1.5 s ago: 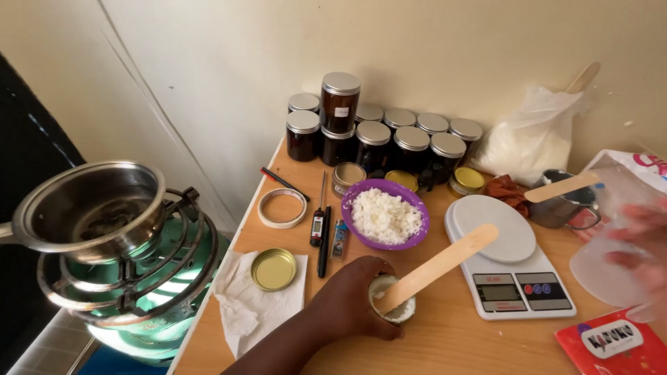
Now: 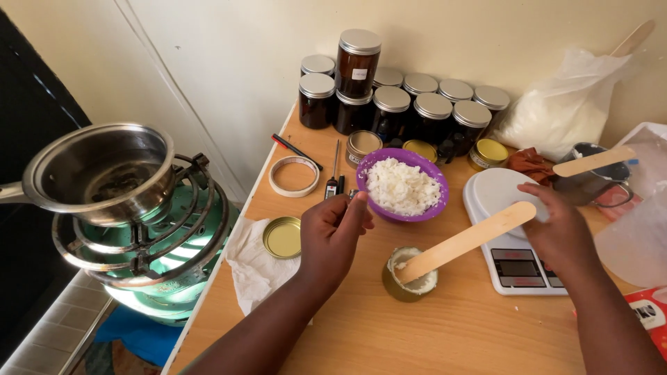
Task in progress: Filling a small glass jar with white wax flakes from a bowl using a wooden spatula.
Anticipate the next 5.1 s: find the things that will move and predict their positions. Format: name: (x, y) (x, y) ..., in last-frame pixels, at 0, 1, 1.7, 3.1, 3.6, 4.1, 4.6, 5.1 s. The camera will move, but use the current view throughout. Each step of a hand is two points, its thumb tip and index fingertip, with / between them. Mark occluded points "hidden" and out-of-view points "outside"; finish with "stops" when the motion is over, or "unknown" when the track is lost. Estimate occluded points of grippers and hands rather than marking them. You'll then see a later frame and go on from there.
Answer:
small glass jar with wax: (409, 276) (409, 276) (419, 265) stops
wooden spatula: (467, 242) (467, 242) (479, 225) (470, 192) (483, 167) (469, 181) (460, 198) (460, 203)
white digital kitchen scale: (520, 230) (539, 232) (535, 228) stops
left hand: (363, 195)/(370, 224) (376, 201)/(377, 236) (410, 295)/(411, 247) (423, 303)/(418, 243) (425, 309)/(416, 242) (424, 303)/(418, 244) stops
right hand: (524, 218)/(518, 187) (498, 203)/(532, 193) (520, 197)/(503, 187) (507, 159)/(511, 158) (552, 153)/(531, 153) (521, 172)/(499, 176) (501, 210)/(486, 207) (488, 209)/(472, 209)

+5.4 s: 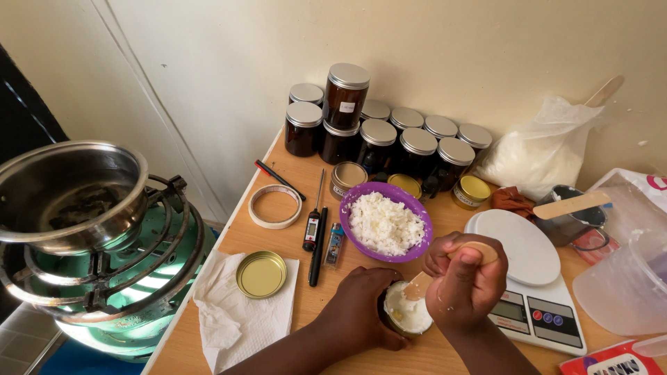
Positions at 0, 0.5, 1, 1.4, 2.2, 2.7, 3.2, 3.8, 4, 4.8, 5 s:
wooden spatula: (446, 272) (449, 259) (470, 252) (476, 256) (479, 247) (480, 253) (473, 259) (445, 280) (445, 271) (467, 254) (483, 254)
left hand: (406, 352)/(404, 284) (408, 352)/(405, 288) (398, 346)/(403, 276) (408, 347)/(410, 278) (409, 348)/(408, 280) (408, 350)/(407, 282) (408, 351)/(406, 282) (406, 352)/(408, 289) (406, 351)/(409, 285) (406, 343)/(391, 288) (401, 352)/(404, 272)
right hand: (466, 252)/(451, 251) (479, 220)/(459, 227) (520, 205)/(492, 218) (508, 228)/(488, 232) (529, 206)/(502, 217) (518, 224)/(494, 229) (505, 235)/(484, 238) (456, 270)/(444, 265) (459, 253)/(445, 253) (515, 204)/(486, 219) (533, 221)/(500, 230)

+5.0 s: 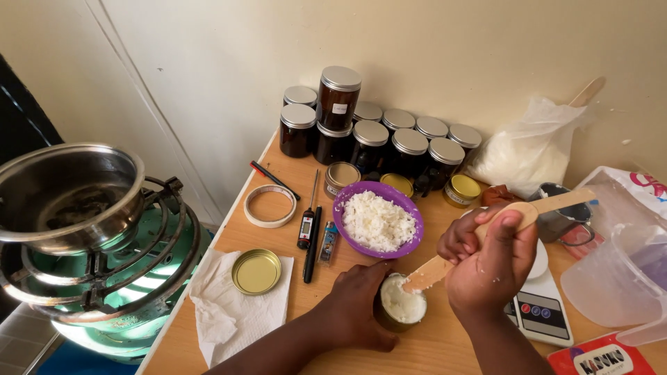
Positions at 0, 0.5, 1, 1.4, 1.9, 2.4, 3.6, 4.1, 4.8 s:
wooden spatula: (469, 248) (462, 252) (444, 268) (434, 266) (443, 248) (458, 251) (442, 250) (462, 247) (439, 264)
left hand: (393, 346)/(397, 269) (399, 338)/(400, 274) (396, 343)/(400, 280) (397, 342)/(401, 285) (397, 342)/(399, 281) (406, 348)/(397, 268) (401, 345)/(400, 277) (387, 333)/(398, 272) (398, 343)/(402, 278)
right hand: (514, 215)/(485, 225) (497, 222)/(476, 230) (460, 258)/(443, 258) (447, 254)/(431, 255) (476, 204)/(454, 219) (488, 222)/(465, 230) (468, 207)/(449, 221) (497, 215)/(469, 226) (456, 251)/(437, 254)

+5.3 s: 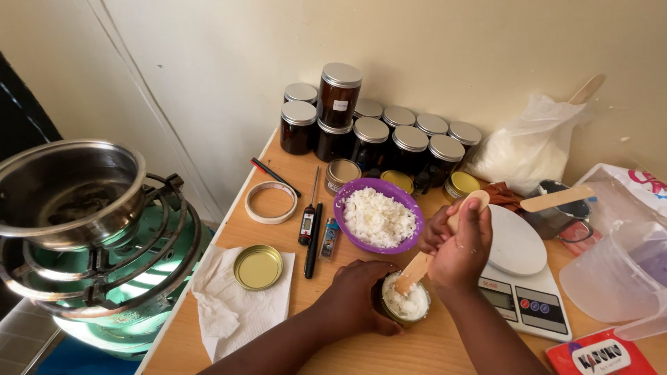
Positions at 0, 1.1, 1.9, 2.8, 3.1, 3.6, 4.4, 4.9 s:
wooden spatula: (442, 243) (433, 259) (457, 239) (430, 262) (435, 247) (435, 239) (431, 276) (434, 248)
left hand: (400, 338)/(399, 271) (400, 341)/(401, 275) (387, 330)/(395, 266) (397, 336)/(398, 275) (398, 337)/(401, 272) (396, 336)/(401, 272) stops
right hand: (474, 200)/(452, 215) (446, 245)/(428, 247) (497, 196)/(469, 212) (441, 252)/(423, 257) (455, 222)/(436, 230) (467, 197)/(444, 214) (436, 278)/(417, 271) (455, 227)/(435, 235)

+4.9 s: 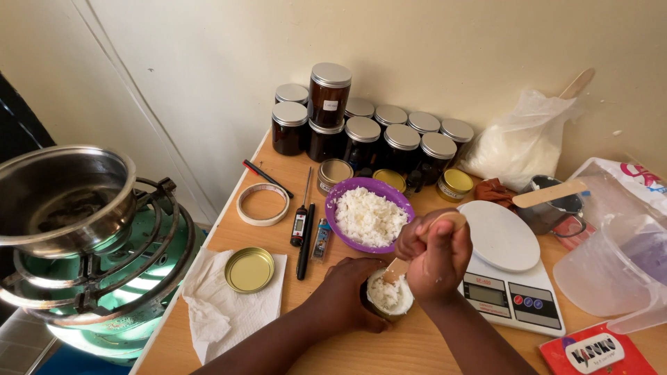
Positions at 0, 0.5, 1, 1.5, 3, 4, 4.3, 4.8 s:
small glass jar with wax: (388, 294) (388, 293) (385, 292) (387, 294) (384, 170) (372, 175) (375, 176) (375, 163)
wooden spatula: (423, 247) (438, 239) (415, 278) (411, 261) (460, 182) (446, 191) (455, 188) (447, 194)
left hand: (387, 333)/(389, 264) (379, 326)/(385, 263) (388, 329)/(392, 273) (388, 332)/(395, 274) (366, 184)/(395, 143) (357, 178)/(399, 161) (364, 180)/(402, 163) (353, 170)/(386, 145)
right hand: (443, 225)/(424, 233) (475, 205)/(447, 219) (415, 281)/(398, 275) (419, 250)/(403, 256) (501, 184)/(481, 183) (453, 191)/(447, 191) (466, 181)/(455, 186) (459, 190)/(451, 195)

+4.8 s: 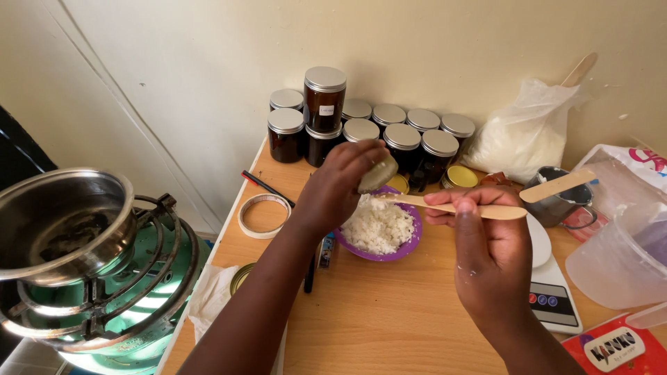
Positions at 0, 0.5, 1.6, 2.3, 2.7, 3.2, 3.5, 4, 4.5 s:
small glass jar with wax: (375, 172) (369, 164) (388, 310) stops
wooden spatula: (453, 205) (444, 201) (443, 200) (439, 201) (439, 205) (447, 194) (419, 216) (435, 203) (415, 208)
left hand: (354, 180)/(386, 153) (374, 201)/(368, 141) (394, 359)/(387, 277) (343, 248)/(337, 229) (342, 250)/(333, 222) (338, 251)/(333, 229) (331, 255)/(327, 224) (338, 264)/(345, 231) (332, 251)/(338, 221)
right hand: (465, 201)/(457, 205) (456, 193)/(452, 193) (453, 191)/(447, 198) (458, 190)/(448, 195) (456, 192)/(447, 199) (478, 180)/(468, 183) (444, 199)/(438, 205) (456, 192)/(450, 197) (435, 203)/(430, 203)

